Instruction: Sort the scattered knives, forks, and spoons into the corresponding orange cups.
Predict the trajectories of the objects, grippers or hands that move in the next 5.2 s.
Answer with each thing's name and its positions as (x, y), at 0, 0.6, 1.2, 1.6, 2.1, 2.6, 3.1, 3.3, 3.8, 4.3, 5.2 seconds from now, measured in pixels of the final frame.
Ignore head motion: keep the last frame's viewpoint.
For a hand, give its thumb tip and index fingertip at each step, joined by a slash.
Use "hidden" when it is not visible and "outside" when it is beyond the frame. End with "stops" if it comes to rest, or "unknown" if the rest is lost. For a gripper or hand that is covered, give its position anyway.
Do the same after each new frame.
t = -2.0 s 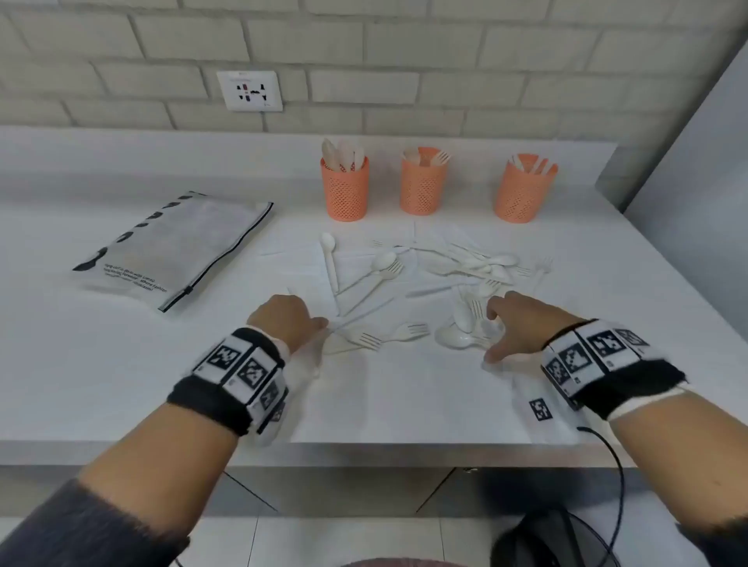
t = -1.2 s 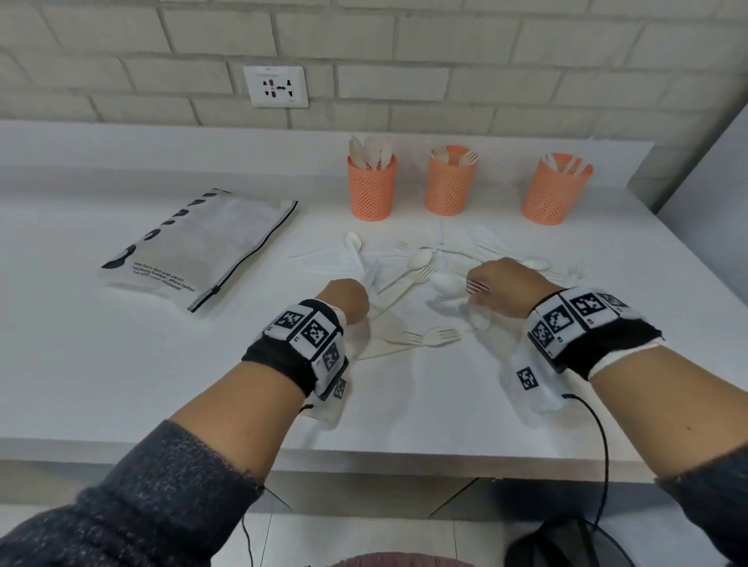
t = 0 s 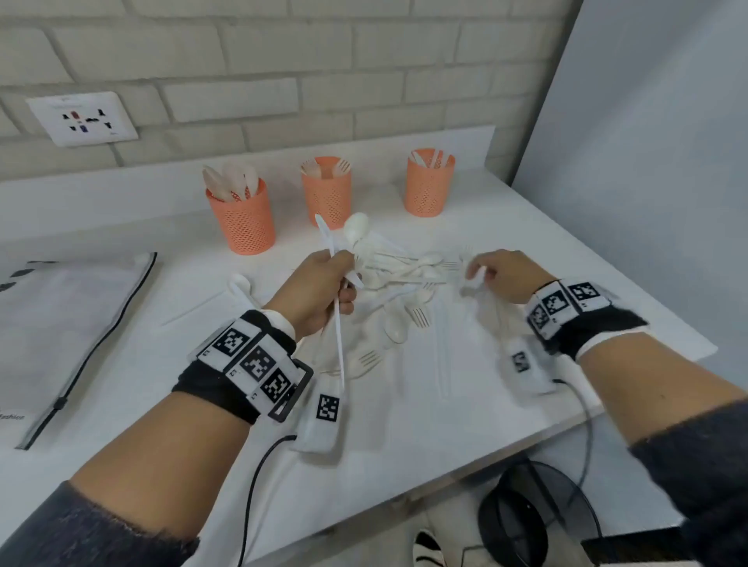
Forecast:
bunch of white plastic cutlery: (341, 275) (395, 260) (397, 250) (421, 226) (391, 232) (359, 234) (345, 229) (338, 228) (323, 231) (327, 213) (323, 195)
white plastic fork: hidden hidden hidden (449, 242) (401, 239) (365, 236) (351, 236) (345, 236) (329, 238) (335, 231) hidden
few white forks and a spoon: hidden hidden hidden hidden hidden hidden (415, 263) (415, 263) (411, 254) (410, 179) (350, 175)
left hand: (352, 261)/(353, 268) (412, 240)/(412, 252) (421, 237)/(416, 244) (436, 204)/(436, 221) (384, 196)/(408, 212) (377, 211)/(370, 212) (366, 210)/(358, 213) (359, 211)/(353, 215) (341, 211)/(338, 214) (354, 210)/(346, 210) (345, 183)/(358, 176)
right hand: (483, 280)/(467, 278) (466, 294)/(479, 279) (456, 286)/(466, 279) (427, 225)/(419, 230) (402, 207)/(388, 202) (443, 343)/(460, 326) (466, 275)/(464, 283) (438, 256)/(456, 256) (412, 267)/(429, 267) (405, 196)/(404, 197) (339, 165)/(320, 165)

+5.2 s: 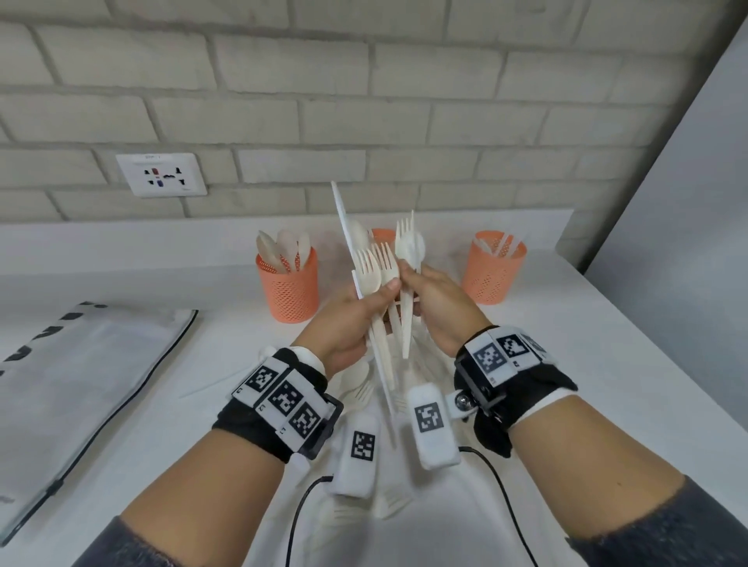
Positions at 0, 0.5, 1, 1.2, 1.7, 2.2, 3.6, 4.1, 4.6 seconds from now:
bunch of white plastic cutlery: (373, 292) (386, 271) (411, 267) (412, 269) (412, 268) (412, 269) (404, 250) (411, 256) (395, 256)
white plastic knife: hidden (469, 237) (513, 218) (496, 247) (502, 245) (472, 255) (480, 246) stops
white plastic knife: hidden hidden hidden hidden hidden hidden (432, 312) (434, 316) (448, 245)
left hand: (400, 283)/(415, 275) (409, 268)/(410, 258) (432, 265)/(432, 251) (432, 263)/(432, 254) (428, 260)/(429, 248) (431, 261)/(428, 249) (430, 232)/(415, 232) (431, 224)/(405, 229) (419, 225)/(410, 240)
right hand: (396, 260)/(375, 255) (456, 213)/(441, 243) (491, 225)/(503, 240) (488, 200)/(507, 183) (517, 217)/(506, 213) (480, 253)/(477, 250) (425, 281)/(420, 280) (417, 281)/(432, 279) (445, 253)/(444, 254)

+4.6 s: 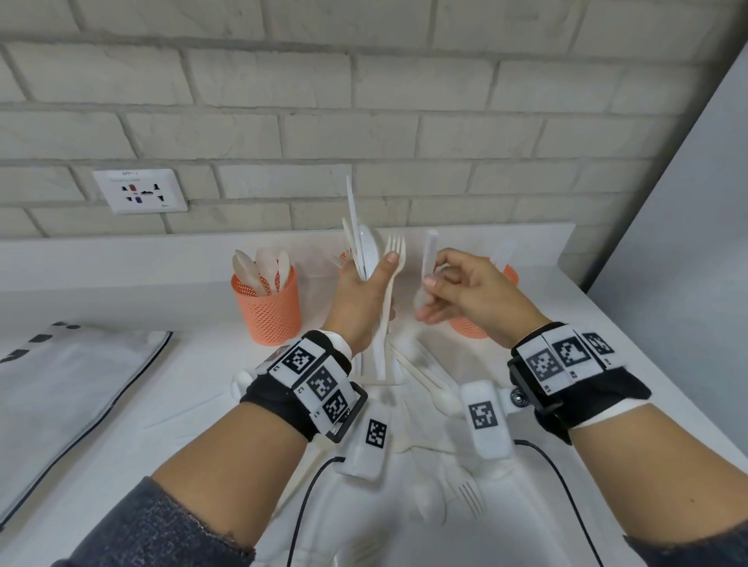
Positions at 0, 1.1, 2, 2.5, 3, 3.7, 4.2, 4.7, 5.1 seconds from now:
bunch of white plastic cutlery: (373, 281) (382, 288) (380, 303) (386, 291) (377, 283) (335, 300) (297, 280) (296, 273) (252, 243)
white plastic knife: (427, 271) (490, 269) hidden hidden hidden hidden hidden hidden hidden
pair of white plastic knives: (359, 240) (359, 247) (410, 202) (516, 222) (508, 240) (498, 263) stops
bunch of white plastic forks: hidden hidden hidden hidden hidden (342, 302) (333, 307) (341, 296) (380, 202)
left hand: (397, 249)/(390, 262) (390, 245)/(381, 250) (406, 315)/(406, 292) (409, 311)/(405, 293) (385, 268)/(397, 266) (355, 288)/(359, 263) (303, 281)/(312, 264) (316, 290)/(325, 291) (274, 256)/(265, 229)
right hand: (424, 279)/(422, 281) (386, 286)/(378, 278) (419, 206)/(426, 197) (498, 229)/(491, 235) (427, 231)/(428, 232) (328, 278)/(330, 273) (336, 259)/(320, 261) (319, 263)/(324, 265) (379, 161)/(394, 152)

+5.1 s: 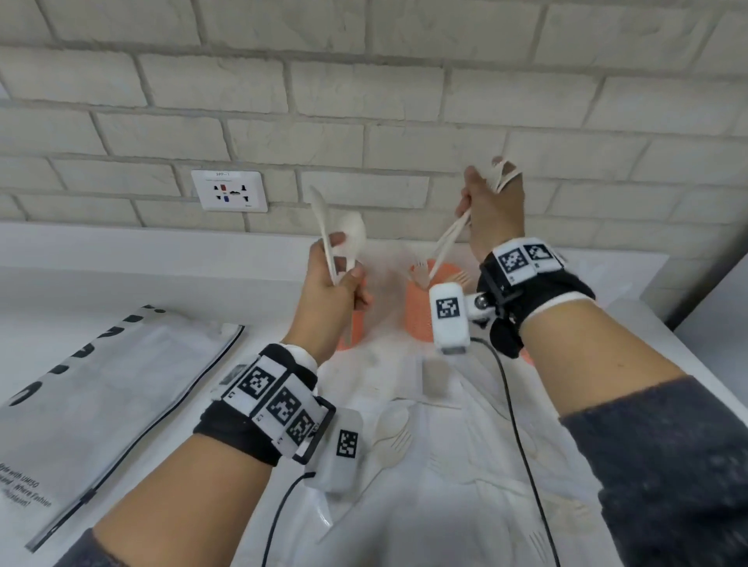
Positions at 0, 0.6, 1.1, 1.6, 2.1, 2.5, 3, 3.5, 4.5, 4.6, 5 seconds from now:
bunch of white plastic cutlery: (338, 251) (308, 237) (346, 257) hidden hidden hidden hidden hidden hidden hidden hidden
bunch of white spoons, forks and knives: hidden hidden hidden hidden hidden (502, 407) (483, 433) (488, 451) (447, 392) (440, 398) (432, 386)
bunch of white plastic forks: (465, 219) (435, 262) (424, 276) stops
left hand: (357, 266)/(351, 238) (317, 238)/(324, 233) (353, 259)/(348, 245) (382, 248)/(365, 220) (479, 431)/(492, 386) (494, 399)/(486, 397) (473, 472)/(461, 458) (465, 494)/(457, 461) (485, 399)/(477, 430) (458, 395)/(463, 423) (452, 375)/(454, 406)
right hand: (469, 177)/(485, 169) (421, 258)/(423, 248) (437, 303)/(436, 298) (469, 413)/(500, 396) (501, 441)/(505, 419) (512, 416)/(512, 391) (631, 520)/(635, 517) (546, 483)/(540, 464) (455, 416)/(441, 411) (432, 436)/(427, 449) (492, 534)/(534, 492)

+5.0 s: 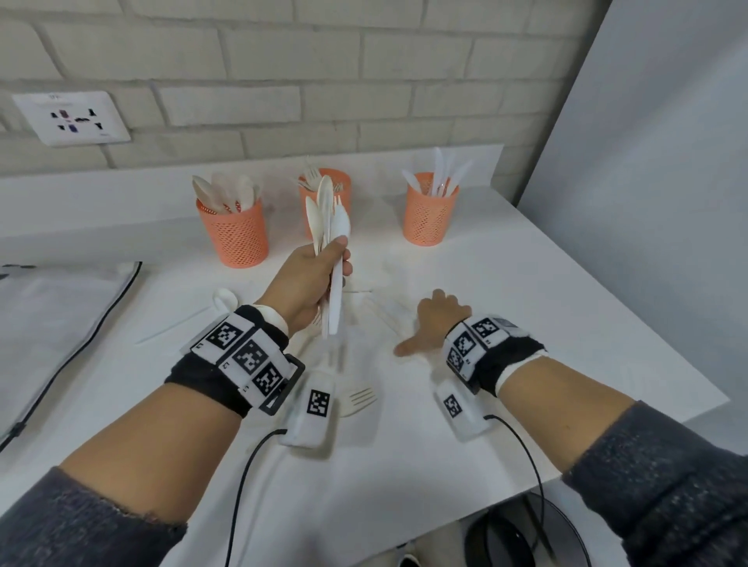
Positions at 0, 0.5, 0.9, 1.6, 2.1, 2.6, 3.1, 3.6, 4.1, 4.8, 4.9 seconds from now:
bunch of white spoons, forks and knives: (330, 246) (357, 257) (360, 300) (262, 232) (262, 284) (174, 295) (195, 308) (217, 315) (98, 307) (85, 295) (98, 289)
white plastic fork: hidden hidden hidden (474, 316) (337, 289) (201, 306) hidden hidden hidden hidden hidden
pair of cream plastic forks: (351, 402) (351, 402) (351, 402) (351, 402) (351, 402) (351, 402) (314, 420) (238, 362) hidden hidden hidden
left hand: (344, 234)/(349, 256) (374, 250)/(374, 270) (394, 267)/(397, 304) (286, 215)/(288, 228) (294, 276)/(299, 285) (206, 288)/(208, 289) (233, 300)/(231, 304) (257, 323)/(267, 328) (136, 314)/(143, 299) (123, 297)/(123, 285) (135, 296)/(134, 285)
right hand: (399, 354)/(424, 322) (463, 340)/(448, 344) (400, 289)/(397, 297) (472, 343)/(486, 333) (337, 291)/(349, 300) (290, 445)/(288, 414) (363, 400)/(345, 399) (270, 317)/(275, 324) (225, 284)/(207, 278) (245, 282)/(241, 282) (245, 297)/(252, 287)

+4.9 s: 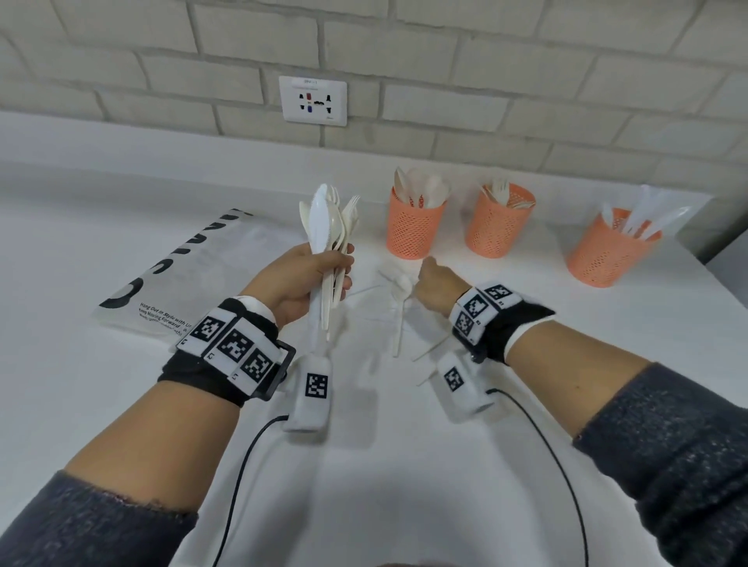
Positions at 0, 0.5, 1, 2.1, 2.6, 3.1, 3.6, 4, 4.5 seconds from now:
bunch of white spoons, forks and knives: (327, 249) (344, 280) (326, 272) (349, 288) (356, 274) (350, 266) (359, 276) (374, 276) (460, 255)
white plastic spoon: (401, 309) (394, 271) hidden hidden hidden hidden hidden hidden hidden
white plastic knife: hidden hidden (421, 308) (407, 261) (377, 276) (366, 264) (377, 277) hidden hidden
white plastic knife: hidden hidden (466, 448) (466, 448) (466, 448) (486, 398) (438, 319) (460, 304) (570, 249)
cream plastic fork and spoon: (454, 342) (454, 342) (454, 342) (454, 342) (454, 342) (454, 342) (459, 313) (474, 336) (502, 273)
left hand: (351, 262)/(353, 253) (375, 283)/(370, 286) (348, 279)/(351, 281) (381, 287)/(374, 286) (394, 276)/(385, 266) (381, 264)/(372, 256) (389, 272)/(383, 267) (410, 282)/(404, 277) (501, 258)/(502, 254)
right hand: (419, 287)/(422, 280) (395, 291)/(396, 308) (456, 306)/(443, 305) (412, 290)/(419, 291) (440, 372)/(417, 371) (474, 380)/(474, 376) (432, 337)/(446, 321) (458, 332)/(472, 342) (492, 272)/(498, 284)

